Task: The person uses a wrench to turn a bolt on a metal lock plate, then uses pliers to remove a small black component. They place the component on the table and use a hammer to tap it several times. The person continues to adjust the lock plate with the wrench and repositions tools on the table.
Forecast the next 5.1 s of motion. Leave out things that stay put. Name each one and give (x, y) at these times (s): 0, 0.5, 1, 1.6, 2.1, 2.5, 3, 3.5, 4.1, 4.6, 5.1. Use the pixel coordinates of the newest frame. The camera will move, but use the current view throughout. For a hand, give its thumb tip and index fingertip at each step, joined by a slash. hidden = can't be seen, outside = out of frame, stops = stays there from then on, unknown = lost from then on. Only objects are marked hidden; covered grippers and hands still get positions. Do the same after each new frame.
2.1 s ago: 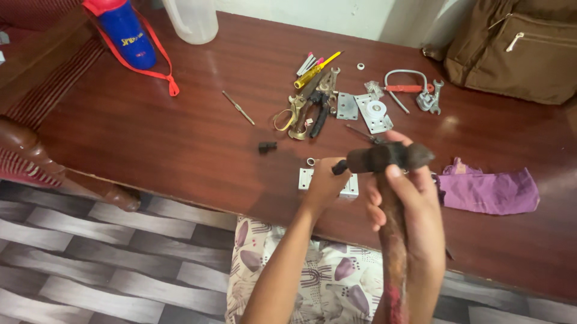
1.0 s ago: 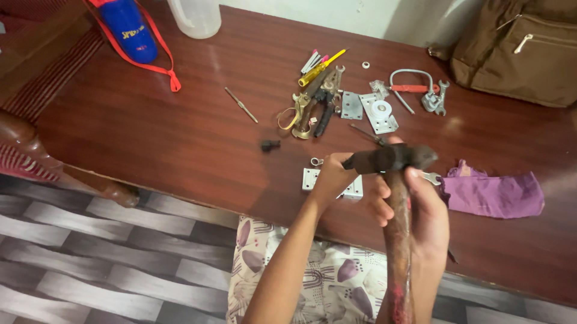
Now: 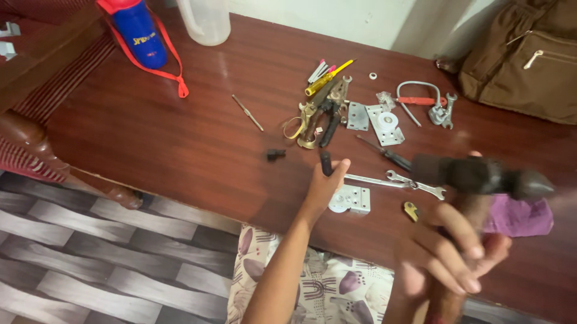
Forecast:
ball-peen hammer with wooden handle: (460, 238) (412, 241) (426, 235) (431, 220) (409, 232) (410, 238) (421, 230) (409, 234) (424, 231) (423, 230) (464, 223)
screwdriver with dark teal handle: (326, 167) (347, 177) (347, 177) (343, 177) (343, 178) (340, 181) (343, 180) (345, 189) stops
left hand: (348, 161)/(340, 181) (363, 171)/(354, 187) (361, 181)/(363, 189) (361, 183)/(346, 198) (356, 181)/(363, 186) (356, 177)/(345, 195) (357, 181)/(343, 199) (359, 188)/(348, 204) (360, 192)/(346, 207) stops
right hand: (499, 242)/(469, 185) (409, 179)/(405, 175) (420, 176)/(409, 153) (430, 165)/(420, 144) (396, 182)/(377, 135) (403, 188)/(380, 150) (421, 189)/(405, 181) (408, 205)/(388, 167) (428, 191)/(404, 163) (418, 183)/(404, 172) (473, 176)/(453, 174)

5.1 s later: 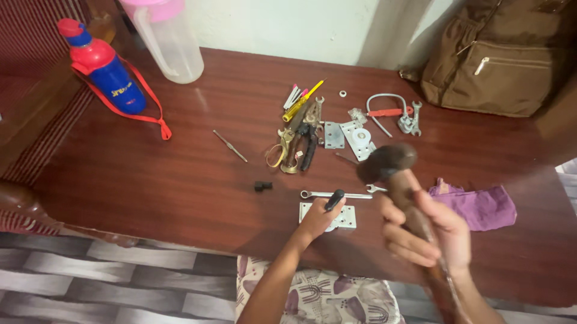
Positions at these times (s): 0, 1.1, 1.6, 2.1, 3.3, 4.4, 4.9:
ball-peen hammer with wooden handle: (422, 234) (383, 245) (434, 211) (427, 219) (416, 231) (419, 225) (421, 224)
curved yellow-handled tool: hidden hidden (414, 251) (414, 251) (414, 251) (416, 246) (412, 237)
slim black-handled pointed tool: (423, 247) (423, 247) (423, 247) (423, 247) hidden (409, 235) (408, 230)
left hand: (343, 201)/(333, 217) (343, 207)/(348, 212) (342, 200)/(333, 217) (345, 201)/(335, 215) (338, 202)/(340, 205) (343, 207)/(334, 215) (341, 201)/(333, 217)
right hand: (425, 194)/(410, 193) (350, 217)/(338, 167) (395, 139)/(385, 128) (380, 164)/(370, 148) (380, 201)/(362, 180) (379, 202)/(360, 182) (389, 192)/(367, 173)

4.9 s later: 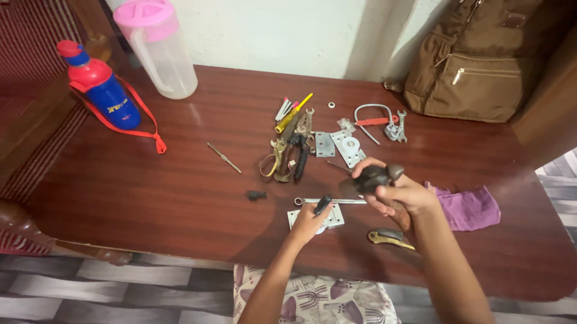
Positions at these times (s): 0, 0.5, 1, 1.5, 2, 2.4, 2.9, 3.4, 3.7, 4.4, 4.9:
ball-peen hammer with wooden handle: (405, 221) (400, 219) (391, 221) (401, 220) (386, 219) (388, 223) (469, 263) (483, 230) (481, 223) (473, 202) (473, 202)
screwdriver with dark teal handle: (320, 208) (322, 207) (314, 206) (319, 207) (320, 206) (319, 207) (304, 199) (287, 157) (228, 137) (204, 169) (204, 169)
purple cloth: (464, 208) (464, 208) (464, 208) (464, 208) (464, 208) (464, 208) (464, 208) (463, 171) (448, 166) (465, 165) (465, 165)
left hand: (332, 205)/(325, 221) (330, 207)/(322, 221) (324, 207)/(321, 217) (328, 206)/(319, 219) (331, 204)/(324, 217) (331, 205)/(322, 216) (319, 195)/(316, 212) (305, 164)/(304, 157) (230, 156)/(233, 154) (301, 183)/(296, 178) (315, 188)/(310, 175)
right hand: (373, 191)/(353, 175) (374, 198)/(351, 182) (351, 205)/(334, 190) (377, 194)/(351, 174) (342, 190)/(326, 177) (346, 192)/(331, 179) (408, 230)/(406, 204) (426, 189)/(423, 169) (388, 164)/(391, 156) (357, 155)/(365, 140) (336, 194)/(353, 177)

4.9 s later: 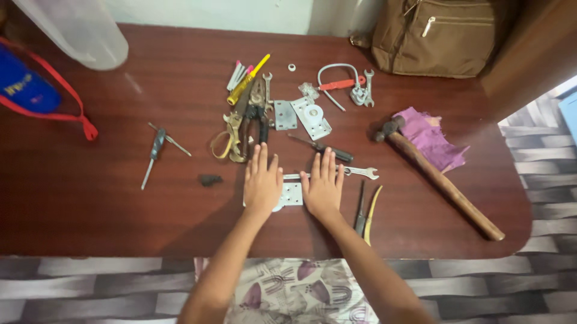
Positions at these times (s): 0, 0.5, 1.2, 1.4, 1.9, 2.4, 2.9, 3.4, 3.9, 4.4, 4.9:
left hand: (280, 171)/(274, 156) (292, 175)/(283, 159) (284, 177)/(280, 157) (283, 178)/(279, 157) (283, 178)/(279, 157) (283, 179)/(281, 158) (285, 173)/(283, 159) (287, 170)/(282, 158) (285, 166)/(281, 158) (283, 164)/(276, 163) (284, 161)/(275, 161)
right hand: (302, 174)/(320, 154) (304, 175)/(321, 155) (316, 179)/(315, 157) (313, 178)/(314, 158) (313, 177)/(315, 156) (311, 178)/(316, 157) (307, 176)/(318, 158) stops

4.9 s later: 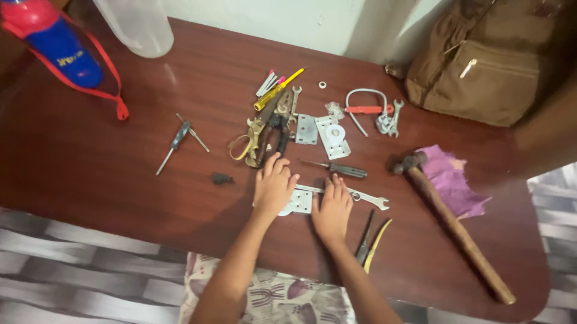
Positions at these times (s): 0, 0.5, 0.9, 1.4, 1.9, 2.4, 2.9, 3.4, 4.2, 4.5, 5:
long silver ring wrench: (312, 189) (312, 189) (312, 189) (312, 189) (312, 189) (319, 198) (314, 198) (313, 199) (315, 246) (305, 242) (307, 261)
left hand: (296, 177)/(288, 175) (296, 179)/(291, 178) (297, 177)/(291, 178) (295, 179)/(290, 179) (296, 179)/(290, 177) (273, 166)/(272, 163) (250, 192)/(249, 188) (244, 190)/(244, 176) (279, 203)/(272, 181) (284, 216)/(290, 195) (281, 217)/(291, 202)
right hand: (315, 195)/(329, 179) (316, 199)/(331, 181) (325, 203)/(328, 184) (325, 200)/(325, 191) (349, 207)/(347, 191) (348, 208)/(349, 195) (322, 204)/(319, 191) (321, 203)/(321, 195) (319, 265)/(320, 236) (312, 262)/(308, 232) (314, 255)/(306, 232)

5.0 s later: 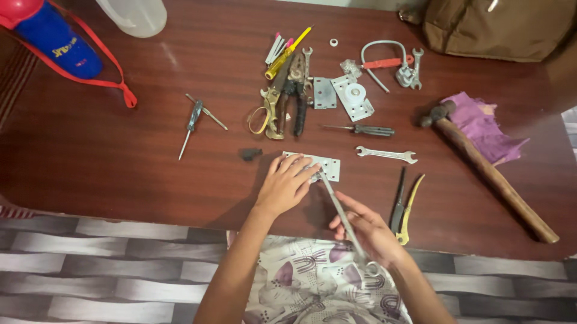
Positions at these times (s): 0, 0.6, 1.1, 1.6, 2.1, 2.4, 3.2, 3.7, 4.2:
long silver ring wrench: (345, 221) (384, 170) (387, 169) (392, 170) (391, 174) (393, 172) (386, 188) (375, 186) (372, 188)
left hand: (308, 182)/(317, 166) (309, 185)/(319, 164) (308, 176)/(307, 155) (298, 170)/(287, 176) (289, 167)/(283, 171) (289, 166)/(279, 174) (287, 161)/(276, 175) (283, 158)/(274, 171) (288, 161)/(276, 173)
right hand: (348, 216)/(336, 194) (337, 171)/(335, 165) (344, 168)/(339, 164) (349, 167)/(347, 161) (350, 168)/(347, 161) (354, 168)/(363, 171) (363, 166)/(358, 186) (341, 171)/(338, 161) (340, 171)/(338, 161)

